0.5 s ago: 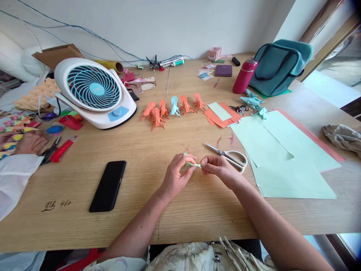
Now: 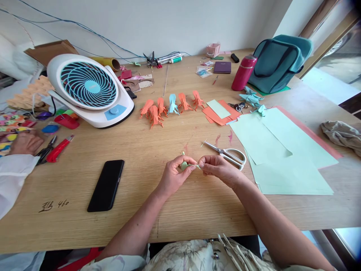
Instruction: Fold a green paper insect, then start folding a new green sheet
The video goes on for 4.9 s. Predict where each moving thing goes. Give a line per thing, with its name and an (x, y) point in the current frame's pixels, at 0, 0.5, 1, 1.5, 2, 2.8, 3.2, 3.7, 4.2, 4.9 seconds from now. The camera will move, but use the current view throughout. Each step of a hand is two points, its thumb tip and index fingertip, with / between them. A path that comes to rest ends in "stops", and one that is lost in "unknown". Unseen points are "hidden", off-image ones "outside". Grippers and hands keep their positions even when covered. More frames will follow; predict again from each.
right hand: (198, 165)/(201, 170) (198, 169)/(201, 172) (198, 168)/(200, 172) (197, 171)/(198, 174) (194, 171)/(197, 172) (195, 167)/(198, 169) (194, 167)/(199, 165) (195, 168)/(195, 163) (193, 169)/(196, 168) (197, 166)/(199, 169)

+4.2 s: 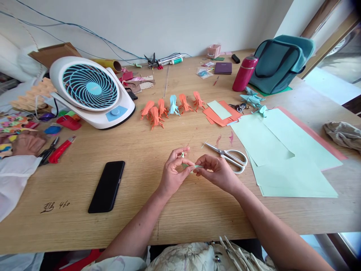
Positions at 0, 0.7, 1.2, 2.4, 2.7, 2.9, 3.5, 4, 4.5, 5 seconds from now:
right hand: (194, 170)/(196, 169) (197, 167)/(199, 170) (197, 165)/(201, 169) (198, 163)/(202, 170) (199, 163)/(202, 168) (198, 164)/(203, 170) (199, 162)/(203, 168) (198, 162)/(203, 169) (198, 163)/(201, 170) (197, 165)/(199, 168)

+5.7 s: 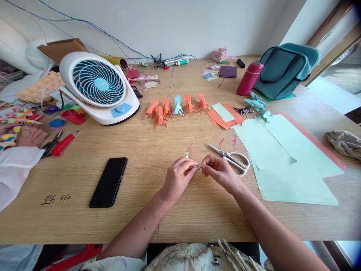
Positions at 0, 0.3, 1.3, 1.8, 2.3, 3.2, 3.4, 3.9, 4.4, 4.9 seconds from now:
light green paper insect: (190, 162) (189, 162) (191, 162) (189, 161) (194, 172) (195, 175) (195, 176) (193, 173) stops

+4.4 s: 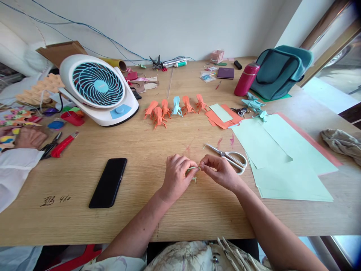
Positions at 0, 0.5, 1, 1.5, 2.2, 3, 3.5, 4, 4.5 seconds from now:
light green paper insect: (191, 172) (191, 171) (192, 171) (193, 171) (195, 166) (193, 160) (193, 160) (196, 166) (204, 167)
left hand: (197, 168)/(196, 170) (196, 167)/(195, 169) (195, 166)/(195, 168) (200, 168)/(198, 165) (196, 164)/(196, 166) (195, 166)/(199, 167) (195, 166)/(198, 168) (196, 165)/(198, 167) (198, 170)/(207, 168)
right hand: (200, 167)/(201, 170) (202, 164)/(204, 168) (201, 165)/(202, 166) (200, 164)/(203, 169) (200, 166)/(201, 167) (199, 167)/(200, 166) (198, 168)/(200, 168) (204, 160)/(204, 167) (197, 169)/(197, 167)

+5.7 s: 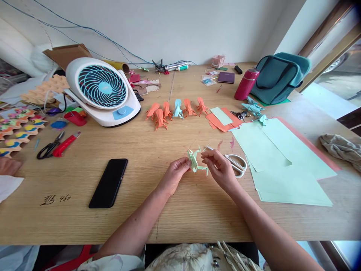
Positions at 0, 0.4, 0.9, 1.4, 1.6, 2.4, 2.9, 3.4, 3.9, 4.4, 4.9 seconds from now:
left hand: (194, 161)/(193, 168) (193, 161)/(193, 166) (196, 162)/(197, 164) (198, 164)/(196, 166) (198, 165)/(195, 165) (194, 162)/(192, 162) (196, 164)/(194, 160) (198, 164)/(194, 164) stops
right hand: (206, 159)/(202, 157) (198, 163)/(196, 167) (197, 166)/(200, 162) (197, 165)/(198, 165) (196, 168)/(198, 169) (198, 163)/(206, 168) (199, 163)/(203, 167) (196, 166)/(202, 170) (195, 168)/(203, 171) (195, 168)/(201, 171) (194, 166)/(201, 170)

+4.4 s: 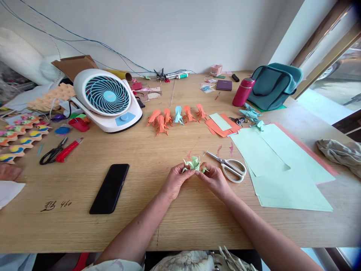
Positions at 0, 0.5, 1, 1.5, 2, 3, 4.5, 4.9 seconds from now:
light green paper insect: (195, 164) (195, 164) (194, 165) (198, 171) (197, 176) (196, 169) (193, 164) (197, 164)
left hand: (197, 170)/(192, 172) (198, 170)/(194, 171) (197, 170)/(194, 172) (201, 174)/(195, 179) (199, 178)/(194, 185) (199, 171)/(194, 176) (196, 167)/(194, 172) (200, 171)/(198, 169)
right hand: (195, 173)/(201, 176) (194, 171)/(201, 175) (194, 172)/(199, 176) (203, 167)/(200, 162) (200, 172)/(201, 176) (199, 170)/(200, 173) (196, 170)/(196, 172) (199, 166)/(202, 171)

